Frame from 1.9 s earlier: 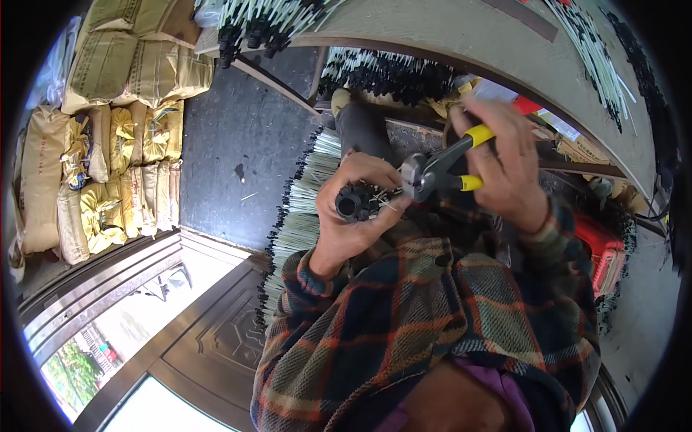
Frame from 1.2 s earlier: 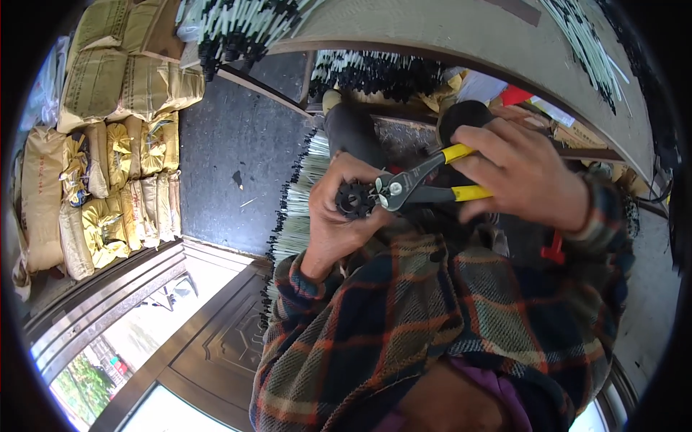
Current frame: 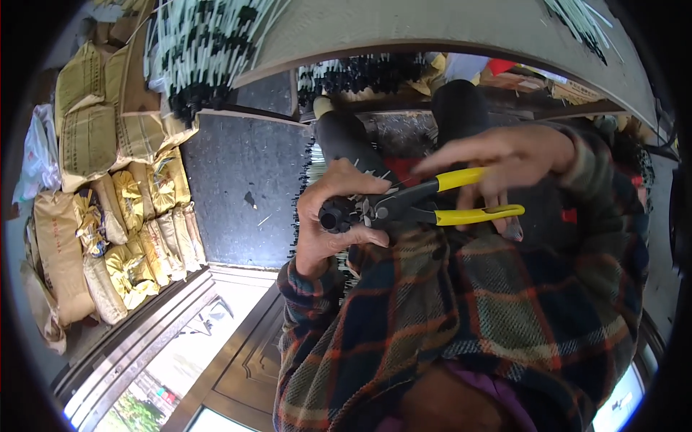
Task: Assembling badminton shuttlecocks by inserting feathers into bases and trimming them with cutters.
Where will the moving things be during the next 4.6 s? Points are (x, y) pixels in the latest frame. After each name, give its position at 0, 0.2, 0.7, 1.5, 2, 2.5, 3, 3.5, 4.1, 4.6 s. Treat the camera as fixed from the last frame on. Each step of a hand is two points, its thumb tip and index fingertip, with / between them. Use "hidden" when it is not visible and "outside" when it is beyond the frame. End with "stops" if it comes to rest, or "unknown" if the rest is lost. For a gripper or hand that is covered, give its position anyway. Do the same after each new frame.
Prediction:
yellow-handled cutters: (432, 202) (418, 185) (406, 167) (407, 188) (438, 166) (440, 171) outside (459, 8) stops
bundle of white ribs with black joints: (342, 214) (343, 212) (341, 196) (327, 201) (351, 204) (355, 206) (299, 196) (335, 213) (371, 197) (387, 211)
left hand: (392, 249)/(382, 185) (400, 237)/(377, 176) (400, 211)/(367, 165) (388, 217)/(360, 183) (380, 247)/(369, 173) (387, 250)/(381, 185) (181, 243)/(187, 200) (354, 199)/(334, 163) (342, 192)/(340, 173) (369, 208)/(371, 199)
right hand: (482, 211)/(438, 191) (467, 196)/(437, 165) (451, 160)/(444, 141) (432, 201)/(428, 176) (488, 184)/(470, 140) (489, 185)/(475, 151) (466, 16)/outside (358, 192)/(327, 194) (382, 188)/(381, 180) (387, 192)/(394, 194)

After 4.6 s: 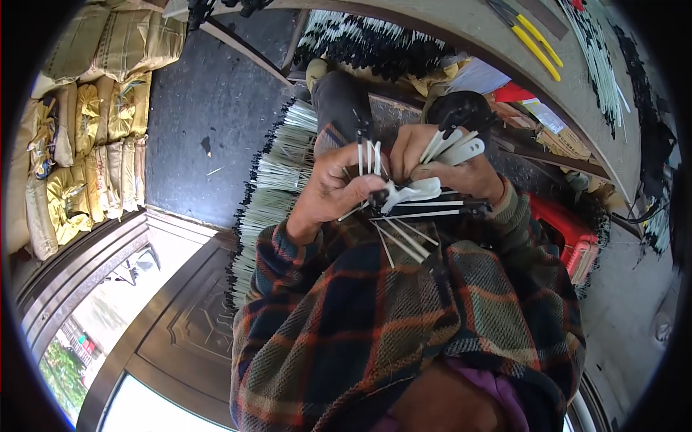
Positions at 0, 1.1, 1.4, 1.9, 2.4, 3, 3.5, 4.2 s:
bundle of white ribs with black joints: (402, 194) (385, 200) (382, 204) (366, 213) (370, 210) (345, 238) (348, 214) (345, 215)
left hand: (381, 185)/(384, 176) (389, 200)/(380, 197) (366, 198)/(377, 186) (316, 252)/(340, 247) (302, 248)/(326, 241) (349, 253)/(361, 247) (357, 195)/(352, 200) (330, 189)/(322, 201)
right hand: (416, 173)/(413, 178) (404, 188)/(410, 176) (405, 204)/(405, 182) (409, 122)/(417, 61) (496, 171)/(468, 109) (371, 207)/(377, 191) (370, 192)/(372, 180) (365, 199)/(364, 187)

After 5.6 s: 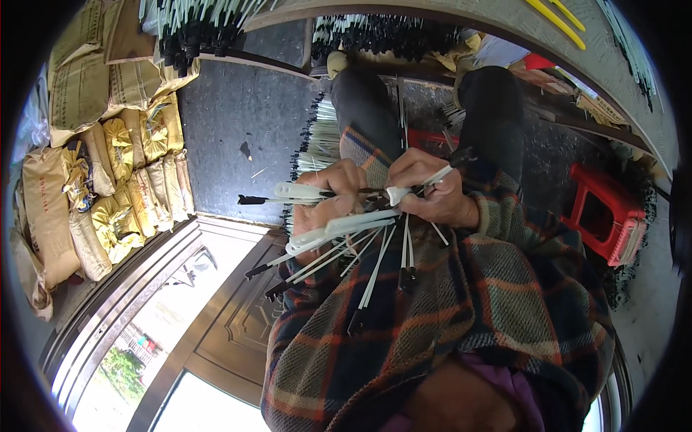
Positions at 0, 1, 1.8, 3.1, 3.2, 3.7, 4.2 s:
bundle of white ribs with black joints: (359, 225) (363, 217) (361, 254) (384, 257) (387, 251) (395, 245) (398, 228)
left hand: (348, 200)/(350, 207) (341, 204)/(352, 199) (293, 286)/(322, 270) (380, 291)/(388, 253) (392, 282)/(391, 241) (404, 241)/(400, 224) (397, 234)/(393, 226)
right hand: (395, 200)/(391, 190) (393, 208)/(387, 192) (412, 99)/(404, 101) (413, 243)/(405, 224) (414, 243)/(405, 222) (425, 234)/(420, 222) (419, 204)/(418, 201)

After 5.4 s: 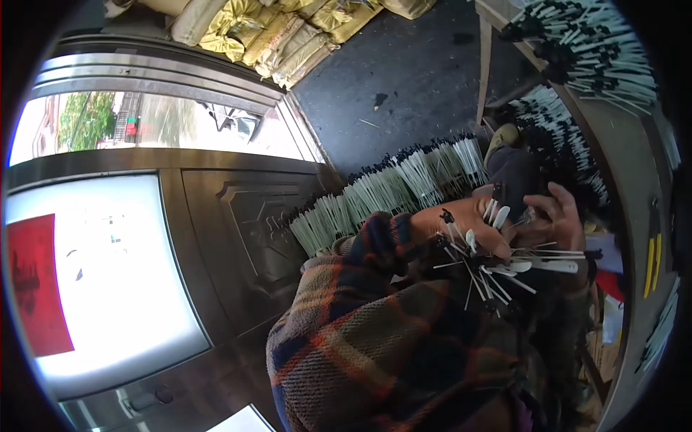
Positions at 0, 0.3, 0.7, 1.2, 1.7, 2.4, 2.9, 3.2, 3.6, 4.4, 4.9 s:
bundle of white ribs with black joints: (492, 254) (498, 251) (468, 254) (485, 262) (488, 260) (526, 271) (533, 264) (543, 249) (524, 248) (539, 237) (533, 282)
left hand: (507, 255)/(504, 256) (501, 254)/(505, 248) (478, 251)/(485, 253) (495, 256)/(486, 250) (501, 248)/(488, 240) (540, 254)/(530, 264) (540, 265)/(551, 250) (556, 241)/(566, 229) (530, 241)/(540, 230) (530, 244)/(543, 238) (528, 290)/(546, 272)
right hand: (545, 247)/(546, 183) (511, 254)/(515, 244) (491, 251)/(500, 242) (495, 268)/(507, 256) (492, 271)/(504, 261) (553, 287)/(539, 276) (542, 257)/(552, 250) (568, 243)/(577, 232) (620, 280)/(616, 235) unknown

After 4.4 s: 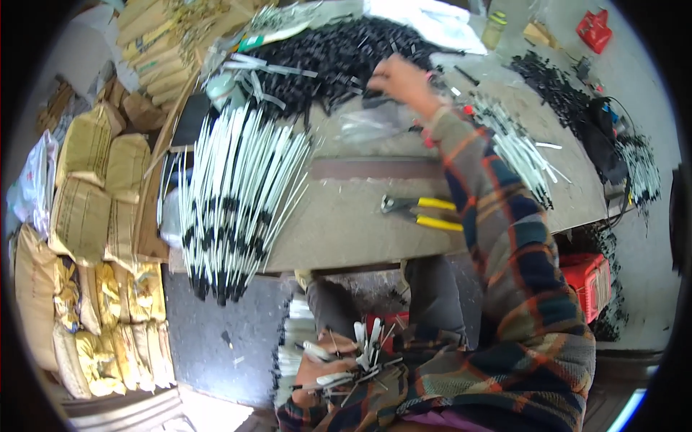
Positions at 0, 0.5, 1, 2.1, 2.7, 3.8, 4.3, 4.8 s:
bundle of white ribs with black joints: (351, 356) (379, 380) (383, 405) (390, 401) (383, 405) (383, 408) (383, 410) (367, 384)
black plastic tube hub: hidden (375, 360) (387, 399) (390, 390) (385, 393) (386, 400) (385, 404) (370, 378)
left hand: (352, 367)/(354, 352) (382, 387)/(378, 366) (384, 409)/(384, 390) (386, 402)/(376, 391) (381, 401)/(373, 391) (375, 408)/(371, 393) (372, 405)/(371, 399) (352, 366)/(350, 345)
right hand: (371, 83)/(377, 75) (381, 338)/(365, 330) (409, 391)/(376, 386) (394, 386)/(395, 384) (392, 400)/(388, 388) (395, 409)/(386, 393) (392, 411)/(387, 395) (380, 391)/(369, 373)

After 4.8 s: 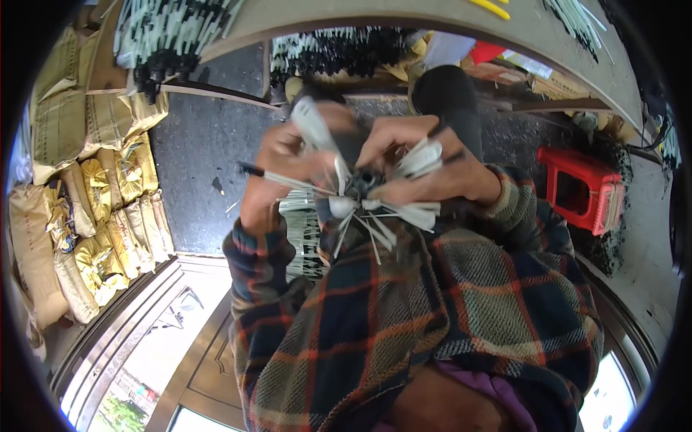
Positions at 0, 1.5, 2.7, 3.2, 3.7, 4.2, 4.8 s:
yellow-handled cutters: (489, 5) (489, 5) (489, 5) outside (428, 171) (425, 159) (419, 153)
bundle of white ribs with black joints: (362, 189) (386, 184) (370, 197) (353, 153) (358, 203) (366, 212) (376, 215)
black plastic tube hub: (368, 179) (384, 189) (367, 202) (351, 167) (352, 202) (363, 210) (374, 214)
left hand: (341, 160)/(341, 129) (390, 210)/(374, 166) (392, 205)/(379, 181) (378, 165)/(367, 151) (390, 217)/(380, 179) (396, 225)/(382, 187) (401, 231)/(387, 198)
right hand: (381, 200)/(366, 166) (419, 217)/(402, 171) (377, 197)/(383, 187) outside (463, 160)/(449, 140) (452, 135)/(431, 121) (445, 116)/(443, 109)

